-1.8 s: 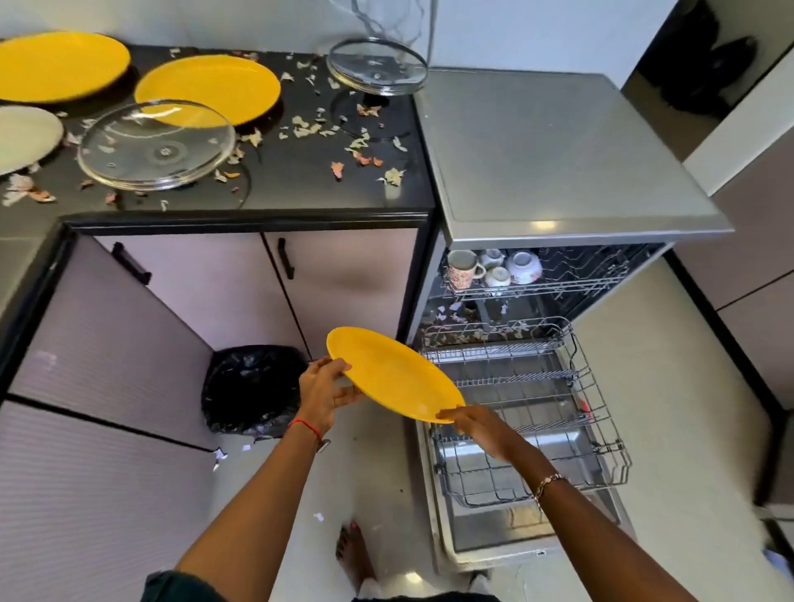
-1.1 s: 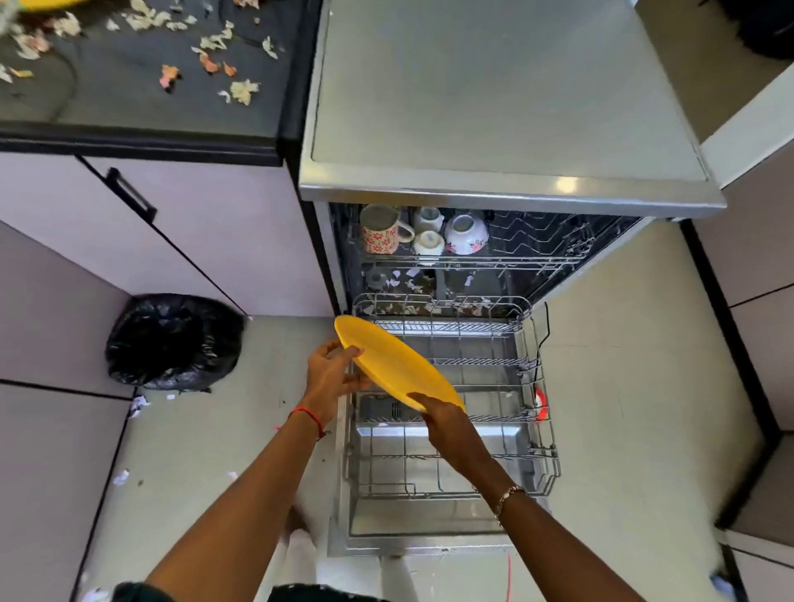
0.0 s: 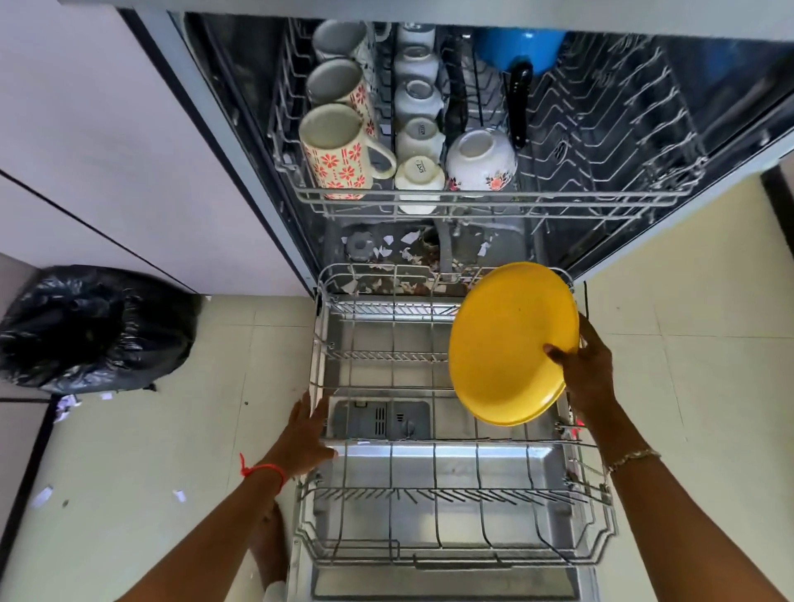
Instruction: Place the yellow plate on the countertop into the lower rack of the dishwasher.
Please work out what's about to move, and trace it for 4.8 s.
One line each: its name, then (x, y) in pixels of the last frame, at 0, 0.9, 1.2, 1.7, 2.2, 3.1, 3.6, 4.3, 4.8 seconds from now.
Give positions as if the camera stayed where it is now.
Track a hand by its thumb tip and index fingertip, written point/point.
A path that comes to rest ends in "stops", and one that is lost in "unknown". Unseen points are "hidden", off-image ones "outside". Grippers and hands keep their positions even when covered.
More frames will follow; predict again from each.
yellow plate: (514, 343) (502, 336) (501, 336) (498, 335) (499, 324) stops
left hand: (338, 446)/(318, 388) (321, 450)/(322, 395) (317, 448)/(321, 396) (303, 442)/(305, 389) (177, 406)/(185, 349) outside outside outside outside
right hand: (544, 348)/(566, 312) (534, 332)/(553, 306) (530, 330)/(558, 311) (502, 368)/(548, 327) (276, 366)/(289, 302) outside unknown

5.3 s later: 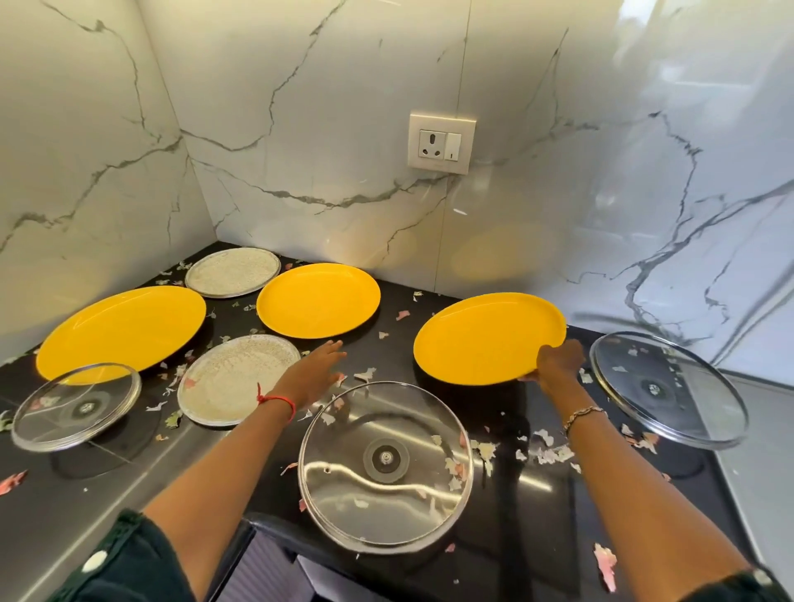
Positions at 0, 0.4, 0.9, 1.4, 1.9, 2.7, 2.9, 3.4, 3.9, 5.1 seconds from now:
yellow plate: (489, 338) (532, 341) (574, 584) outside outside outside outside outside outside outside
left hand: (341, 371)/(345, 346) (386, 395)/(388, 366) (442, 574)/(435, 499) outside outside outside outside outside outside outside
right hand: (543, 355)/(554, 344) (603, 375)/(605, 362) outside/(710, 584) outside unknown

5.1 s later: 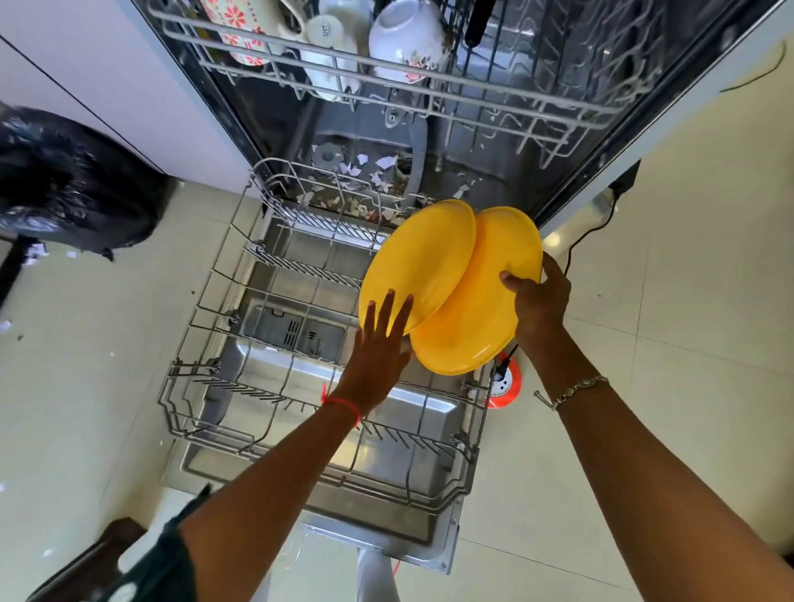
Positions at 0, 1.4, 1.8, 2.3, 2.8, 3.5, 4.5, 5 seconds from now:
yellow plate: (478, 292) (477, 287) (474, 286) (466, 275) stops
left hand: (415, 349)/(409, 297) (360, 473)/(355, 416) (335, 454)/(334, 397) (171, 366)/(184, 304) outside unknown
right hand: (499, 272)/(528, 251) (490, 284)/(521, 272) (476, 301)/(512, 271) (268, 354)/(261, 303) outside unknown

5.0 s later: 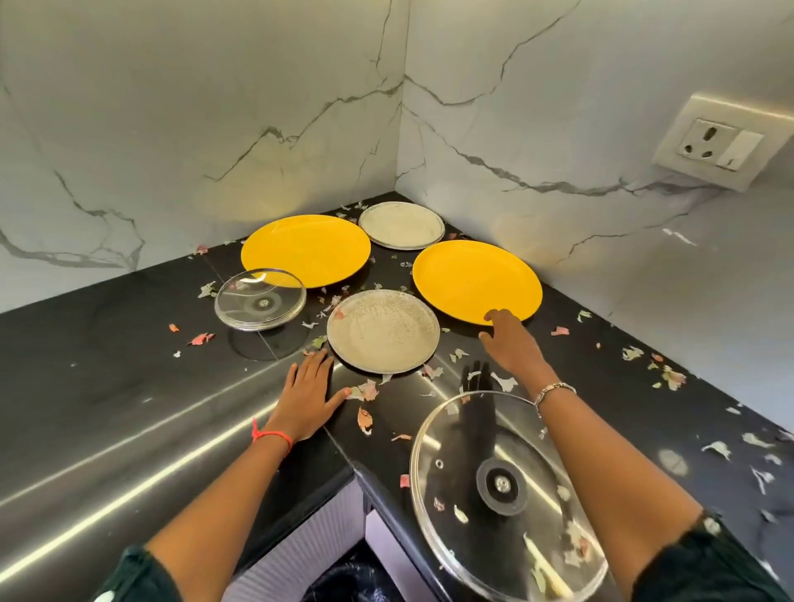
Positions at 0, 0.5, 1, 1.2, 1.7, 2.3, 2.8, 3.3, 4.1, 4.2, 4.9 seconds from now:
yellow plate: (476, 282) (478, 281) (478, 284) (482, 290) (503, 293) outside hidden hidden hidden hidden outside
left hand: (347, 385)/(330, 352) (337, 376)/(329, 346) (338, 377)/(329, 346) (339, 376)/(330, 346) (331, 400)/(327, 371) outside/(307, 529) outside unknown
right hand: (483, 330)/(487, 318) (486, 328)/(476, 309) (485, 329)/(474, 319) (484, 328)/(474, 314) (531, 324)/(542, 304) outside unknown

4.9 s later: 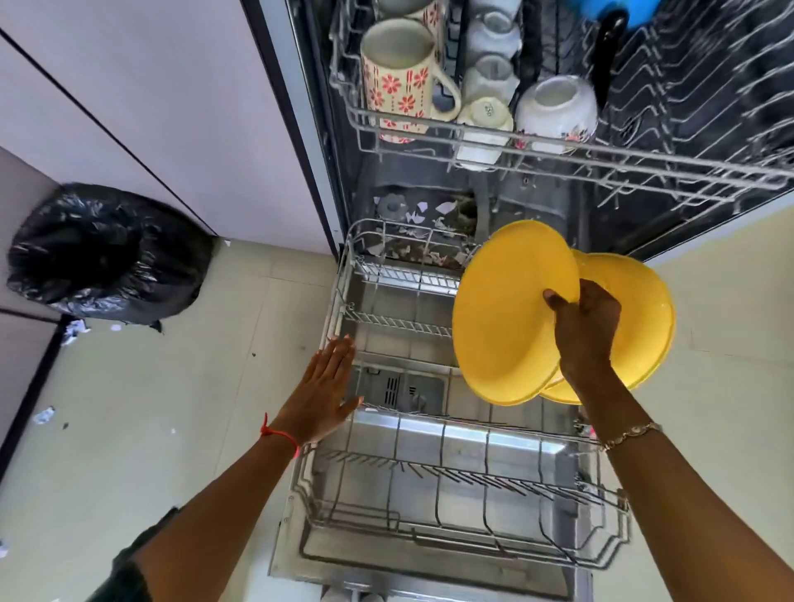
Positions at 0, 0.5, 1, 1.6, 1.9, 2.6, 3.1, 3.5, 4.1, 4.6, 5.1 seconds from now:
yellow plate: (515, 313) (489, 310) (488, 292) (464, 299) (470, 303) (472, 304) (476, 280) (476, 280) (476, 280) hidden hidden
left hand: (362, 391)/(348, 339) (353, 386)/(335, 335) (348, 388)/(330, 337) (347, 390)/(330, 337) (348, 393)/(329, 339) (358, 381)/(342, 323) (348, 363)/(335, 285) (203, 359)/(177, 220) unknown
right hand: (545, 289)/(551, 294) (506, 280)/(515, 283) (510, 262)/(522, 254) (470, 273)/(488, 258) (474, 281)/(497, 264) (456, 304)/(502, 276) (390, 332)/(420, 268) (240, 329)/(284, 215) unknown

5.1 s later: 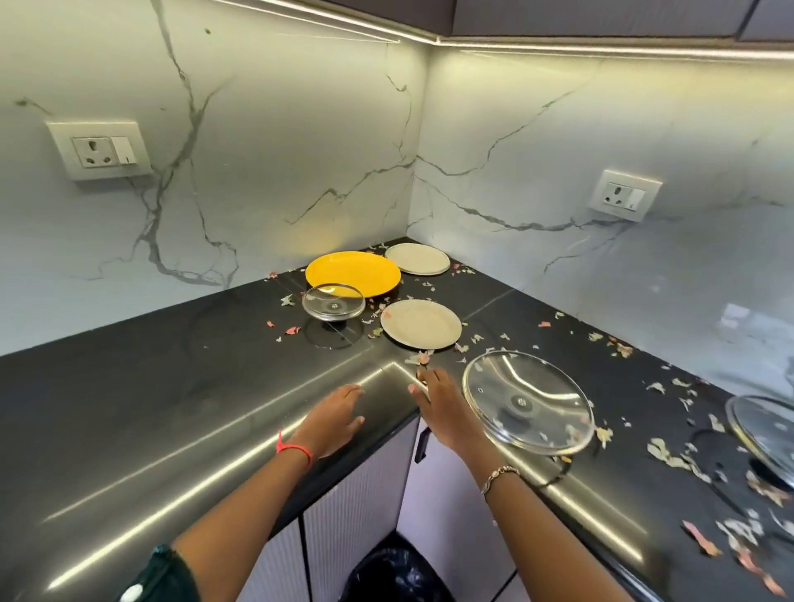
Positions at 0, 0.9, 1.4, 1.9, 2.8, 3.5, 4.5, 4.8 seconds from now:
yellow plate: (352, 273) (352, 273) (355, 274) (360, 270) (417, 262) (480, 298) outside outside
left hand: (364, 414)/(363, 384) (336, 334)/(311, 317) (335, 337)/(311, 316) (335, 335)/(312, 313) (332, 334)/(306, 324) (372, 405)/(349, 377) outside outside
right hand: (413, 385)/(417, 375) (392, 298)/(391, 287) (372, 299)/(364, 284) (380, 291)/(368, 280) (433, 279)/(427, 271) (493, 273)/(500, 279) outside outside

